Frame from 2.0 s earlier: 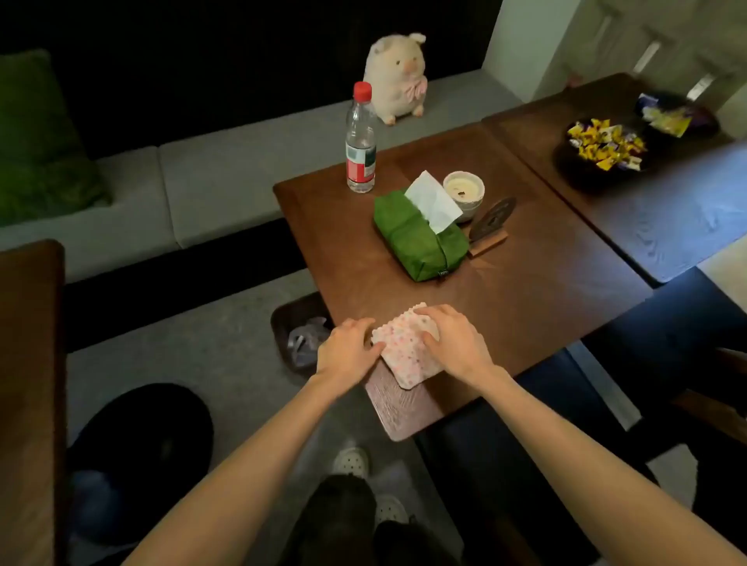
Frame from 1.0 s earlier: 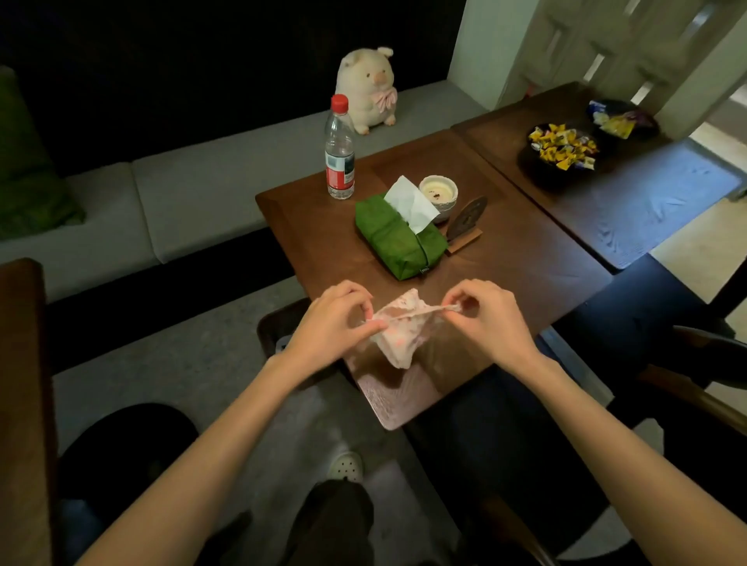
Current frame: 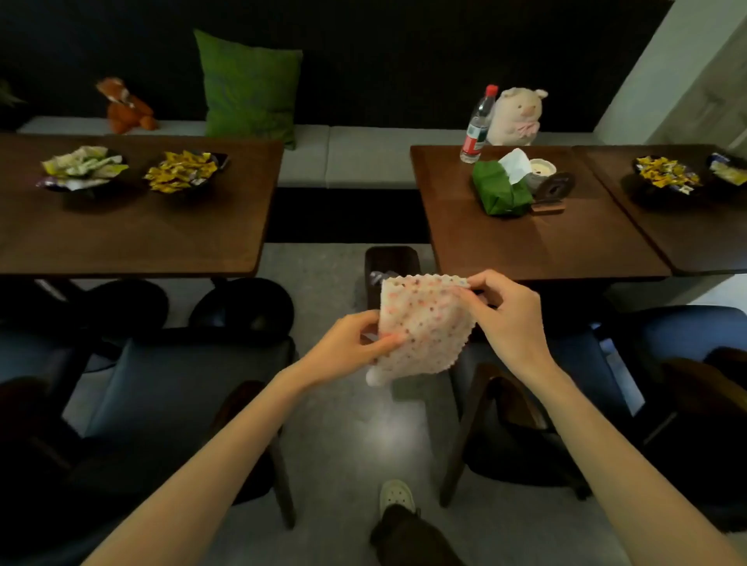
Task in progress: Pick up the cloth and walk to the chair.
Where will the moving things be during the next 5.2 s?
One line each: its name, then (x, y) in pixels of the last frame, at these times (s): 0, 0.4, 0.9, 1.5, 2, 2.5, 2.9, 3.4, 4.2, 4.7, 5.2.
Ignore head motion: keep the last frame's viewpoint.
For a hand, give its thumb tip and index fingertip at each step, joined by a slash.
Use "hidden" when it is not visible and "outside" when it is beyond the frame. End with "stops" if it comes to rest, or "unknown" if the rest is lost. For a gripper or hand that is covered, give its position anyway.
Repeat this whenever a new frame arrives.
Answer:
pink dotted cloth: (423, 326) (237, 529) outside outside outside outside outside outside outside outside outside
black padded chair with wooden arms: (29, 403) (29, 403) (29, 403) (29, 403) (29, 403) (29, 403) (29, 403) outside outside outside outside
left hand: (401, 339)/(403, 322) (196, 475)/(213, 470) outside outside outside outside outside outside outside outside outside
right hand: (458, 290)/(455, 292) (265, 460)/(267, 443) outside outside outside outside outside outside outside outside outside

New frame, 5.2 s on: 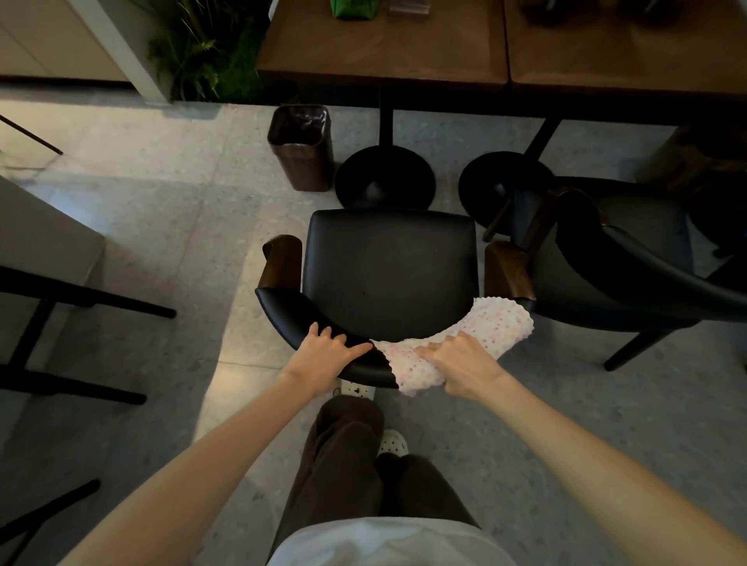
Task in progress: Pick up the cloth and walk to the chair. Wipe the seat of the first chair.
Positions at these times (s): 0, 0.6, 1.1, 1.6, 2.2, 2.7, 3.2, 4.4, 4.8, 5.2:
pink dotted cloth: (455, 340) (457, 390) (442, 405) (192, 254) (179, 141) (288, 89) (323, 93) (365, 257) (398, 257) (393, 247)
black padded chair with wooden arms: (391, 287) (390, 314) (344, 265) stops
left hand: (337, 369)/(370, 332) (338, 425)/(370, 381) (338, 353)/(351, 321) (186, 227)/(206, 210) (203, 106)/(201, 102) (294, 75)/(307, 64) (321, 79)/(336, 91) (395, 254)/(394, 253) (426, 231)/(423, 231) (376, 240)/(400, 240)
right hand: (437, 372)/(414, 340) (425, 443)/(413, 391) (413, 380)/(412, 376) (208, 232)/(217, 233) (197, 139)/(216, 129) (292, 91)/(298, 102) (330, 102)/(325, 100) (386, 249)/(390, 262) (394, 267)/(402, 272) (369, 255)/(376, 258)

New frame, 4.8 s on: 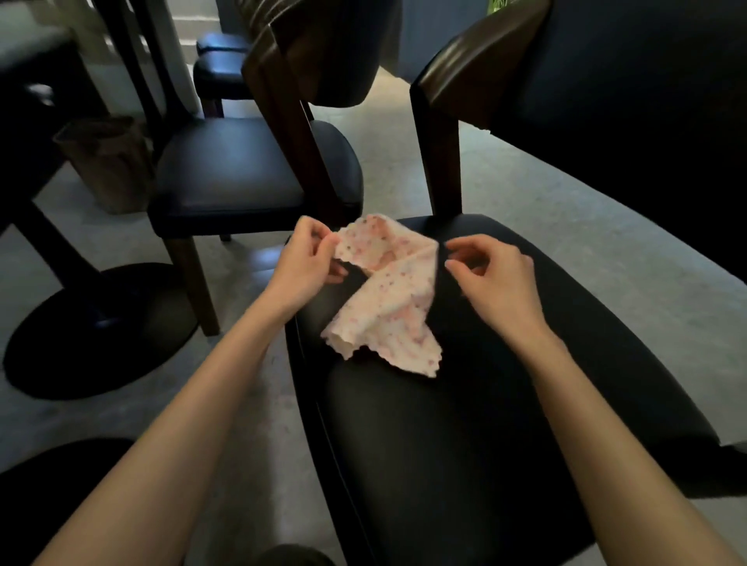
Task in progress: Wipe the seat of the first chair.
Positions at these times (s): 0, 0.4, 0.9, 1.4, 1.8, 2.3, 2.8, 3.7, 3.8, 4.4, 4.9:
pink dotted cloth: (391, 294) (371, 306) (409, 195) (417, 191) (402, 323) (397, 315) (410, 304) (397, 304) (395, 319) (389, 294) (437, 258)
left hand: (333, 233)/(333, 238) (352, 369)/(334, 320) (320, 150)/(319, 131) (328, 181)/(332, 172) (319, 291)/(327, 272) (307, 292)/(305, 267) (359, 293)/(326, 283) (352, 277)/(344, 260) (335, 294)/(327, 269) (320, 305)/(310, 275) (320, 306)/(312, 276)
right hand: (445, 259)/(450, 240) (404, 362)/(406, 345) (502, 126)/(504, 126) (523, 178)/(527, 174) (473, 279)/(478, 263) (355, 323)/(337, 307) (393, 280)/(407, 258) (431, 292)/(438, 279) (419, 295)/(422, 259) (366, 286)/(368, 274) (412, 246)/(419, 238)

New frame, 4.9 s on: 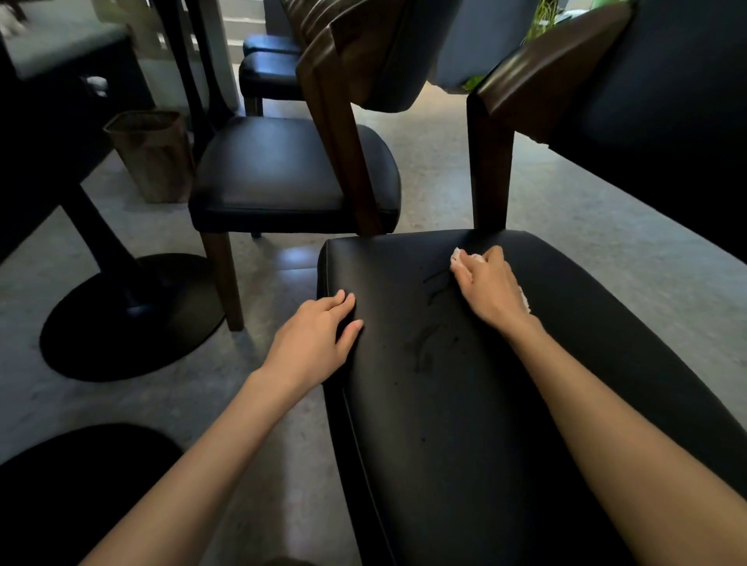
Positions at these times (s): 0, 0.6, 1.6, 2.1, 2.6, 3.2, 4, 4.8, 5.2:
pink dotted cloth: (481, 275) (503, 271) (416, 288) (388, 291) (361, 248) (344, 272) (343, 301) (410, 235) (364, 258)
left hand: (359, 317)/(352, 284) (362, 316)/(355, 282) (361, 317)/(353, 285) (360, 321)/(345, 282) (361, 334)/(331, 290) (361, 337)/(331, 293) (348, 372)/(323, 326) (362, 347)/(339, 295) (360, 349)/(339, 294)
right hand: (456, 261)/(462, 253) (480, 251)/(485, 258) (413, 243)/(399, 242) (379, 287)/(377, 268) (351, 239)/(353, 229) (337, 273)/(327, 265) (337, 305)/(321, 299) (401, 232)/(406, 238) (361, 259)/(352, 251)

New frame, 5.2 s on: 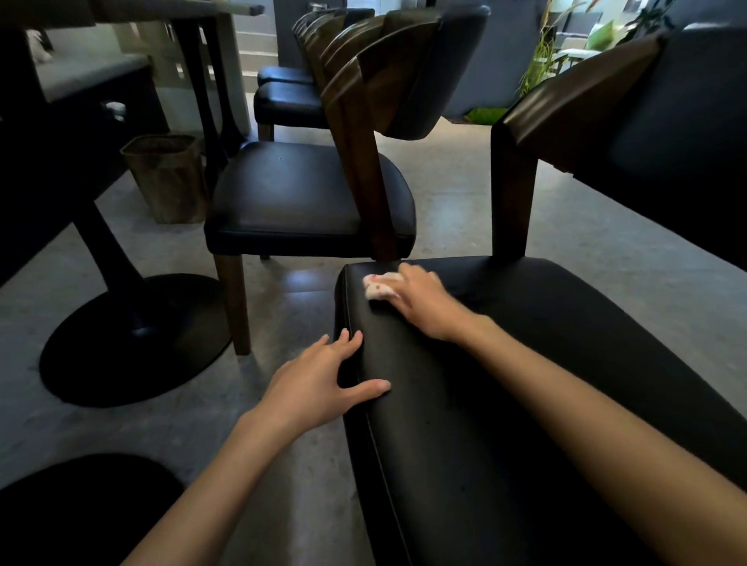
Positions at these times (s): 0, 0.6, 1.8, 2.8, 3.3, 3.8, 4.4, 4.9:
pink dotted cloth: (386, 286) (418, 269) (452, 272) (550, 297) (433, 313) (536, 301) (561, 319) (443, 403)
left hand: (388, 384)/(362, 323) (389, 385)/(364, 323) (388, 386)/(364, 324) (390, 388)/(364, 326) (391, 380)/(361, 327) (400, 371)/(377, 318) (407, 402)/(387, 340) (410, 470)/(378, 363)
right hand: (384, 286)/(373, 278) (411, 271)/(408, 255) (452, 260)/(454, 262) (529, 280)/(534, 272) (408, 302)/(403, 299) (511, 286)/(514, 282) (546, 297)/(542, 282) (402, 401)/(387, 374)

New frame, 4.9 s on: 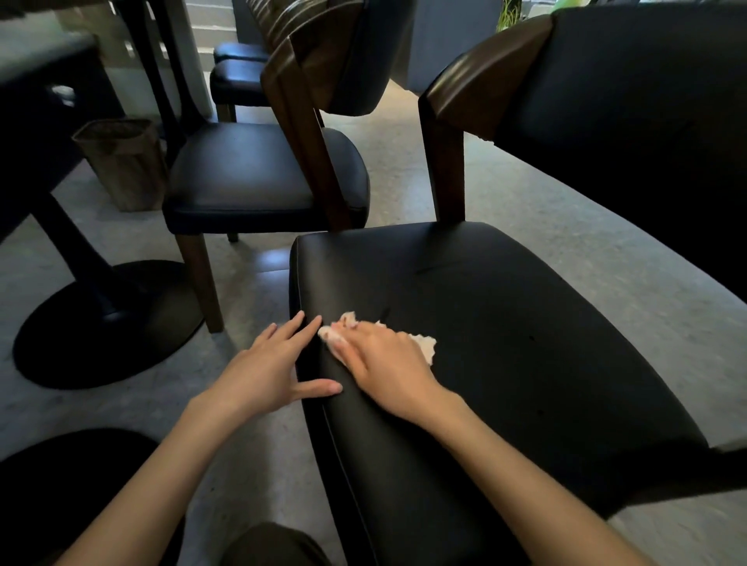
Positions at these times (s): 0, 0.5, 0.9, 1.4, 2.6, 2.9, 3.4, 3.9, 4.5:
pink dotted cloth: (371, 340) (550, 321) (439, 358) (490, 366) (542, 320) (486, 336) (413, 376) (509, 322) (532, 302)
left hand: (339, 389)/(320, 314) (381, 348)/(370, 301) (366, 343)/(364, 305) (379, 341)/(380, 301) (344, 332)/(344, 294) (345, 331)/(346, 296) (343, 333)/(341, 297) (344, 337)/(346, 303) (385, 324)/(378, 289)
right hand: (334, 339)/(325, 321) (524, 301)/(525, 298) (420, 363)/(414, 331) (484, 368)/(475, 344) (519, 312)/(527, 302) (455, 320)/(467, 303) (403, 397)/(388, 350) (510, 309)/(516, 292) (525, 303)/(535, 279)

